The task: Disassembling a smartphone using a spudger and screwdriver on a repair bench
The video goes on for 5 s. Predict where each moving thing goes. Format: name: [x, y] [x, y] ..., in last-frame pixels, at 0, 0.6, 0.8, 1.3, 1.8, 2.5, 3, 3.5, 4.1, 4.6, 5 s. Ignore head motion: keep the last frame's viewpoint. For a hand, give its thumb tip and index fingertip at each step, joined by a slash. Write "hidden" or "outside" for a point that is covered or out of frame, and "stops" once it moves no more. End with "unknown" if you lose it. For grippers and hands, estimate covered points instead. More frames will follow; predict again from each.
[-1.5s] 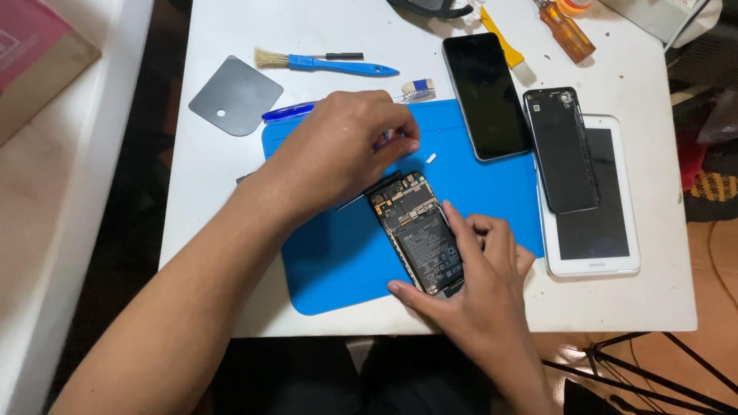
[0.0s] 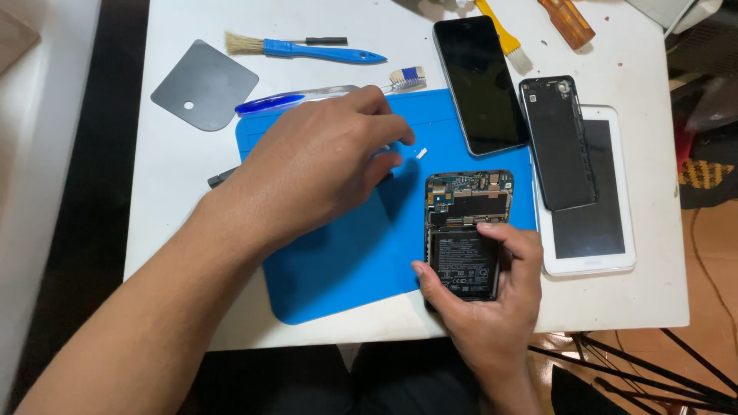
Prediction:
opened smartphone with exposed circuit board: [466, 236] [460, 235] [459, 235] [463, 208] [455, 141] [448, 136] [451, 150] [452, 152] [444, 135] [434, 136] [411, 120]
black phone battery: [464, 264] [461, 265] [459, 263] [480, 224] [480, 139] [476, 141] [479, 153] [474, 159] [467, 140] [452, 157] [454, 156]
left hand: [397, 161]/[410, 140] [379, 152]/[366, 152] [408, 155]/[408, 147] [455, 195]/[441, 173] [431, 136]/[450, 96] [426, 126]/[444, 85] [435, 140]/[450, 102] [441, 146]/[451, 110] [421, 122]/[435, 82] [424, 101]/[432, 35] [406, 73]/[418, 42]
right hand: [420, 266]/[484, 227] [420, 268]/[472, 229] [418, 272]/[506, 227] [464, 207]/[492, 189] [447, 141]/[458, 116] [450, 133]/[463, 113] [459, 147]/[463, 134] [461, 137]/[463, 135] [451, 143]/[450, 98] [469, 122]/[474, 124] [486, 132]/[494, 124]

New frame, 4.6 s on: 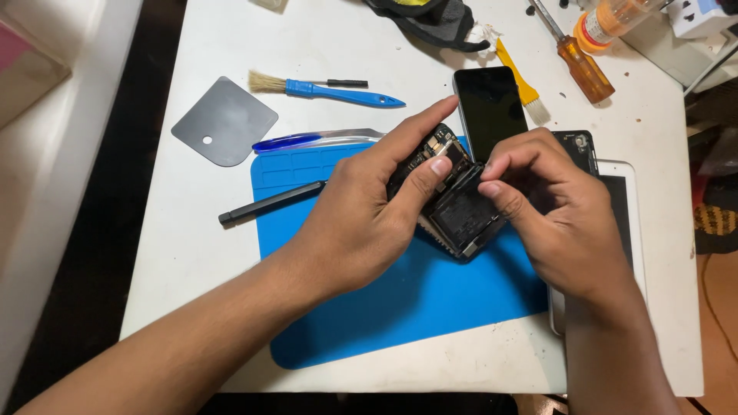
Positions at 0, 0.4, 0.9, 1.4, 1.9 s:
opened smartphone with exposed circuit board: [450, 194] [428, 179] [401, 150] [373, 120] [400, 169]
black phone battery: [466, 212] [469, 213] [470, 254] [467, 257] [504, 215]
left hand: [443, 164]/[455, 99] [427, 137]/[441, 104] [379, 93]/[389, 60] [354, 52]/[365, 21] [381, 87]/[401, 65]
right hand: [486, 180]/[491, 182] [503, 194]/[511, 186] [470, 223]/[485, 188] [473, 237]/[479, 214] [526, 192]/[545, 165]

